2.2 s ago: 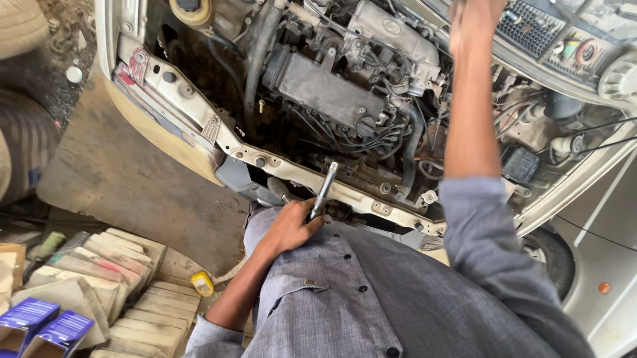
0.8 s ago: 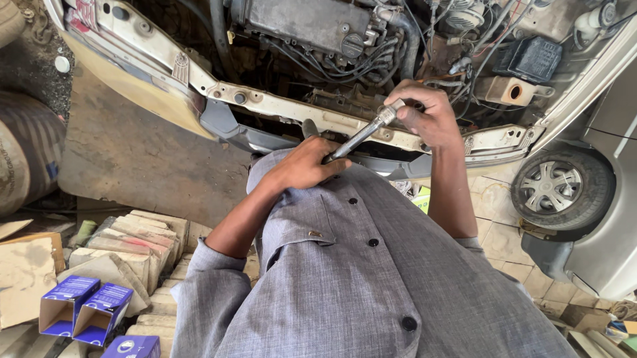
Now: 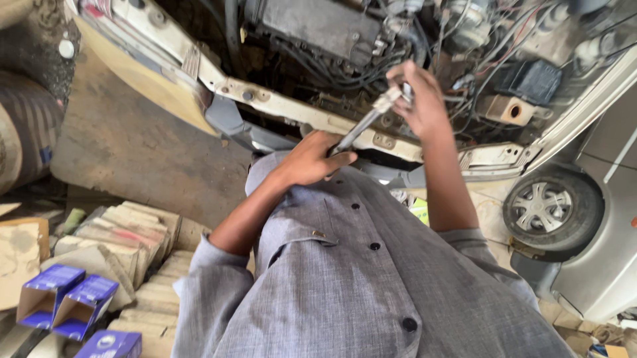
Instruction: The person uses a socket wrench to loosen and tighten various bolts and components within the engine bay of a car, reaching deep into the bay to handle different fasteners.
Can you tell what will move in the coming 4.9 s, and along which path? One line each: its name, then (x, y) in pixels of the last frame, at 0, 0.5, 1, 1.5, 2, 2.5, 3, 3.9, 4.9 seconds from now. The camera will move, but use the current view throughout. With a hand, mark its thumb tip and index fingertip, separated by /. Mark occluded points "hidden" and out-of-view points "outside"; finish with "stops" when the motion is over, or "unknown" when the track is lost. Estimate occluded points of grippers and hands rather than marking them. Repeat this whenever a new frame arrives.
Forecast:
ratchet wrench with extension bar: (340, 145) (314, 129) (317, 122) (370, 102) (380, 108) (380, 96) (370, 86) (366, 85) (353, 57)
chrome socket: (388, 98) (337, 84) (335, 68) (366, 57) hidden hidden hidden hidden hidden
left hand: (353, 156)/(335, 166) (324, 144)/(314, 153) (335, 133)/(324, 125) (398, 95)/(373, 75) (390, 108)/(385, 72) (361, 122)/(356, 110) (352, 113)/(349, 102) (349, 108)/(349, 99) (336, 38)/(335, 40)

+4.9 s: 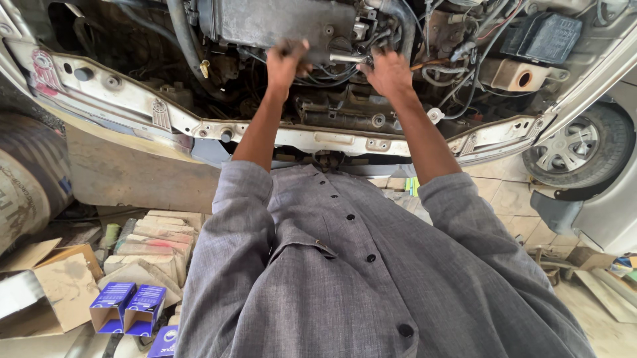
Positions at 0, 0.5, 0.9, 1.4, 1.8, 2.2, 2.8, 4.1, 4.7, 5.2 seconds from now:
ratchet wrench with extension bar: (333, 58) (345, 23) (331, 71) (343, 81) (334, 84) (334, 81) (334, 72) stops
right hand: (359, 67)/(376, 51) (357, 55)/(371, 51) (362, 64)/(356, 51) (384, 65)/(375, 47) (365, 73)/(365, 59) (362, 63)/(367, 51) (362, 67)/(362, 66) (373, 65)/(371, 52) (363, 66)/(364, 66) (363, 50)/(363, 62)

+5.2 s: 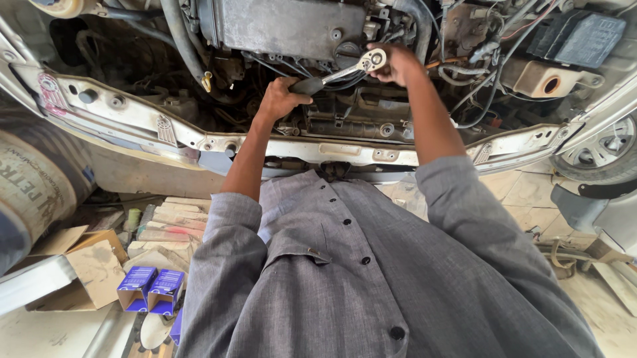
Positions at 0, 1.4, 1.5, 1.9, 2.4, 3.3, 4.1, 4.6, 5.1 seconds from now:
ratchet wrench with extension bar: (336, 76) (339, 80) (345, 81) (350, 81) (341, 84) (335, 78) stops
left hand: (308, 101)/(303, 87) (304, 86)/(304, 71) (308, 87)/(308, 74) (311, 86)/(312, 72) (309, 100)/(304, 84) (309, 94)/(311, 75) (309, 80)/(314, 76) (307, 78)/(313, 73) (304, 78)/(310, 71)
right hand: (369, 49)/(369, 60) (358, 66)/(361, 74) (361, 57)/(360, 67) (371, 60)/(371, 66) (368, 64)/(370, 67) (364, 48)/(362, 49) (358, 61)/(356, 67) (362, 67)/(370, 63) (357, 47)/(356, 57)

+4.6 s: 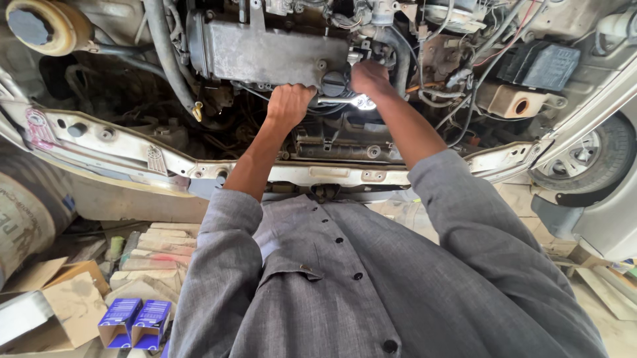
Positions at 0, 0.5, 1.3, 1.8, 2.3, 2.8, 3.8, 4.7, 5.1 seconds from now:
ratchet wrench with extension bar: (330, 100) (330, 97) (333, 100) (323, 100) (312, 95) (313, 91) (317, 99) (325, 101) (319, 97)
left hand: (303, 97)/(308, 93) (299, 97)/(305, 91) (303, 99)/(308, 95) (295, 97)/(303, 88) (286, 100)/(292, 83) (288, 100)/(292, 86) (286, 101)/(296, 86) (295, 98)/(302, 90) (287, 97)/(293, 87)
right hand: (354, 85)/(362, 80) (350, 66)/(349, 75) (355, 72)/(351, 78) (337, 75)/(341, 72) (340, 69)/(341, 72) (333, 68)/(332, 73) (338, 78)/(338, 80) (345, 85)/(343, 83) (340, 86)/(337, 84)

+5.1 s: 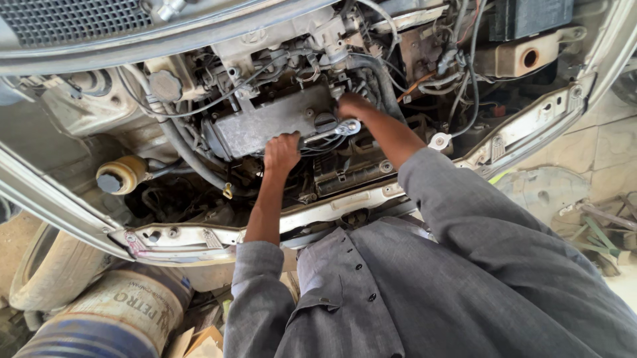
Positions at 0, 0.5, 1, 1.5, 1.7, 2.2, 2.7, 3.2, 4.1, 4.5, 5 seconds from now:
ratchet wrench with extension bar: (318, 136) (316, 137) (314, 135) (317, 137) (320, 136) (321, 140) (322, 134) (314, 138) (311, 116) (320, 140) (332, 149)
left hand: (292, 148)/(294, 138) (295, 150)/(296, 140) (289, 148)/(292, 136) (299, 153)/(298, 138) (299, 151)/(299, 137) (301, 156)/(299, 140) (301, 152)/(301, 138) (297, 151)/(299, 140) (291, 115)/(293, 105) (311, 148)/(300, 148) (334, 165)/(323, 164)
right hand: (339, 118)/(338, 118) (339, 114)/(338, 110) (331, 111)/(337, 112) (338, 117)/(338, 114) (331, 110)/(331, 115) (332, 114)/(337, 104) (340, 99)/(348, 108) (333, 127)/(332, 122) (327, 122)/(331, 112) (341, 124)/(333, 116) (344, 128)/(343, 123)

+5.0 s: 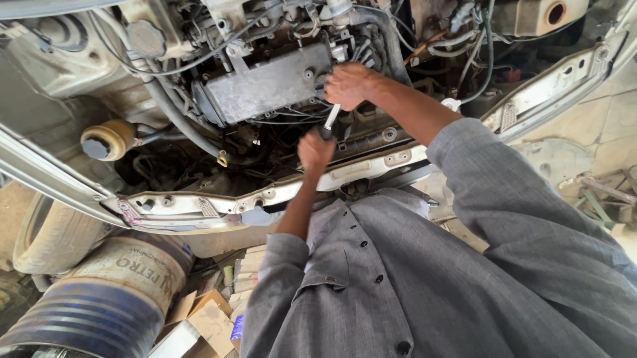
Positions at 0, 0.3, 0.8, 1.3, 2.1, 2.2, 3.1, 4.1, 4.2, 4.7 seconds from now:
ratchet wrench with extension bar: (330, 119) (313, 109) (312, 103) (312, 101) (329, 118) (325, 118) (322, 120) (320, 134) (319, 150) (346, 193)
left hand: (332, 137)/(320, 136) (300, 125)/(296, 120) (290, 120)/(292, 105) (291, 117)/(291, 105) (329, 136)/(321, 133) (323, 134)/(316, 130) (319, 137)/(311, 124) (317, 156)/(310, 149) (314, 172)/(308, 161) (340, 221)/(337, 209)
right hand: (344, 97)/(344, 90) (337, 98)/(342, 95) (334, 95)/(335, 88) (336, 95)/(337, 89) (349, 95)/(352, 90) (345, 98)/(348, 92) (341, 100)/(343, 95) (339, 115)/(330, 93) (345, 131)/(343, 105) (377, 170)/(382, 161)

